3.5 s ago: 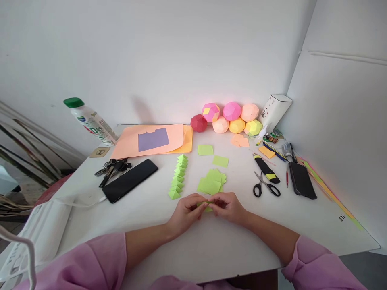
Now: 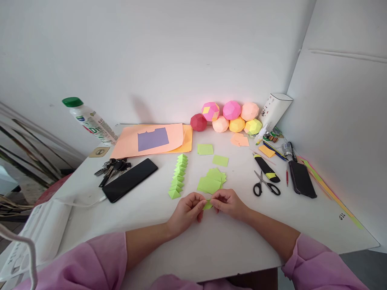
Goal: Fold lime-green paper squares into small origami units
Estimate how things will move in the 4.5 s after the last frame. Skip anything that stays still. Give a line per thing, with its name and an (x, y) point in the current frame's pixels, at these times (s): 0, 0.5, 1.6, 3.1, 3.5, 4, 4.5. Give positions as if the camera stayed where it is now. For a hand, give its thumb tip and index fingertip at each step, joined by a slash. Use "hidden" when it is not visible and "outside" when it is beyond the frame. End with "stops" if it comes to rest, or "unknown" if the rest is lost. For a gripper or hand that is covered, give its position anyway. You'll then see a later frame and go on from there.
lime-green folded origami paper unit: (207, 205) (208, 196) (206, 201) (206, 200) (205, 200) (205, 201) (204, 204)
right hand: (211, 201)/(212, 204) (217, 191)/(216, 193) (215, 207)/(209, 203) (214, 206)/(213, 207) (215, 204)/(215, 205) (209, 211)/(209, 207) (211, 209)/(205, 209)

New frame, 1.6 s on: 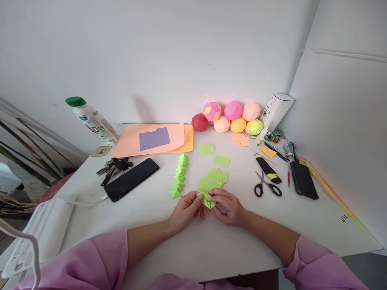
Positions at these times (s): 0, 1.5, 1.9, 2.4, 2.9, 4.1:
lime-green folded origami paper unit: (207, 201) (206, 200) (206, 200) (206, 201) (204, 204) (206, 209)
left hand: (204, 194)/(205, 203) (204, 195)/(204, 205) (205, 198)/(203, 205) (203, 194)/(203, 205) (203, 194)/(201, 210) (207, 200)/(205, 210)
right hand: (216, 207)/(210, 203) (215, 206)/(214, 207) (216, 204)/(216, 205) (210, 211)/(210, 207) (211, 209)/(206, 209) (211, 211)/(204, 213)

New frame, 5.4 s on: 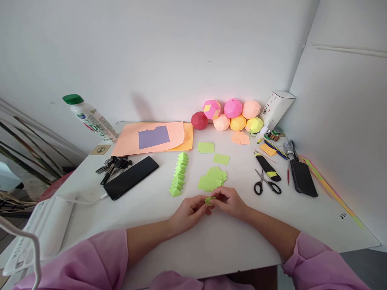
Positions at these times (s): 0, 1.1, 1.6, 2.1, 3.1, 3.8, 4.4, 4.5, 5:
lime-green folded origami paper unit: (209, 201) (207, 201) (209, 200) (208, 200) (208, 210) (209, 211) (209, 211) (209, 211) (208, 207)
left hand: (210, 205)/(215, 204) (209, 206)/(204, 212) (211, 203)/(203, 208) (208, 202)/(208, 206) (207, 202)/(206, 214) (210, 207)/(208, 215) (209, 209)/(203, 216) (210, 210)/(203, 217) (206, 199)/(199, 210)
right hand: (211, 201)/(211, 200) (211, 202)/(214, 204) (215, 206)/(213, 206) (213, 198)/(212, 202) (212, 205)/(215, 205) (212, 205)/(213, 206) (211, 207)/(211, 208) (210, 207)/(213, 209) (213, 201)/(210, 199)

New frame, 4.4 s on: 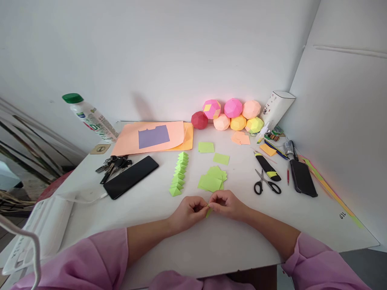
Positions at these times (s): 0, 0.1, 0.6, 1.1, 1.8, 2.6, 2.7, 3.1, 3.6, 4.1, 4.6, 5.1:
lime-green folded origami paper unit: (209, 211) (209, 211) (208, 206) (208, 198) (206, 198) (207, 196) (207, 196) (207, 197) (209, 200) (208, 199) (208, 197) (208, 201)
left hand: (209, 208)/(203, 216) (210, 209)/(203, 216) (206, 198)/(199, 210) (206, 199)/(205, 205) (207, 197)/(211, 195) (208, 201)/(210, 190) (207, 201)/(210, 191) (206, 201)/(211, 193) (206, 203)/(212, 194) (205, 203)/(211, 195) (206, 203)/(210, 194) (207, 204)/(209, 191)
right hand: (210, 207)/(211, 207) (210, 206)/(212, 208) (213, 201)/(210, 199) (212, 200)/(211, 200) (212, 203)/(209, 207) (211, 202)/(212, 194) (210, 203)/(211, 200) (210, 203)/(213, 205) (211, 206)/(213, 205) (214, 205)/(215, 205) (213, 204)/(212, 202) (211, 198)/(213, 201)

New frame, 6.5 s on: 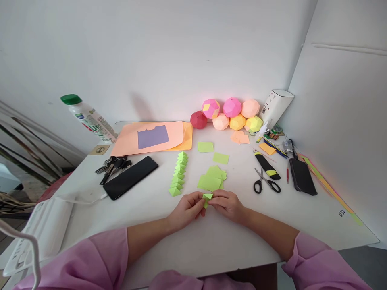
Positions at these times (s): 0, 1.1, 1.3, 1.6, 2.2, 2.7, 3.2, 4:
left hand: (207, 198)/(209, 203) (208, 199)/(210, 208) (208, 199)/(209, 207) (209, 200)/(209, 210) (207, 204)/(207, 211) (206, 205)/(207, 211) (207, 206)/(202, 212) (208, 201)/(203, 207)
right hand: (213, 204)/(207, 206) (211, 200)/(215, 197) (210, 200)/(213, 198) (209, 201)/(213, 202) (210, 204)/(211, 204) (210, 204)/(211, 203) (213, 206)/(213, 206) (213, 206)/(216, 206)

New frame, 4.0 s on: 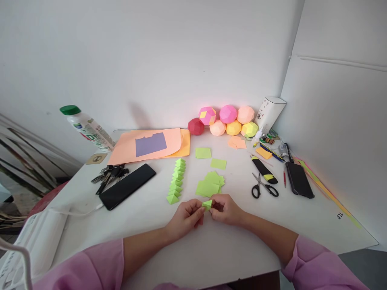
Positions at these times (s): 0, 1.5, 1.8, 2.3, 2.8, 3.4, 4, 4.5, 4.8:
lime-green folded origami paper unit: (207, 205) (205, 204) (205, 203) (205, 205) (204, 202) (204, 202) (213, 195) stops
left hand: (206, 207)/(201, 214) (199, 199)/(198, 206) (201, 201)/(202, 204) (201, 201)/(203, 202) (203, 203)/(206, 201) (204, 204)/(206, 200) (207, 211)/(196, 221) (212, 224)/(198, 233) (211, 225)/(197, 230)
right hand: (212, 213)/(214, 212) (210, 206)/(205, 201) (211, 201)/(206, 201) (210, 203)/(210, 208) (211, 200)/(209, 201) (210, 204)/(210, 203) (218, 192)/(220, 193) stops

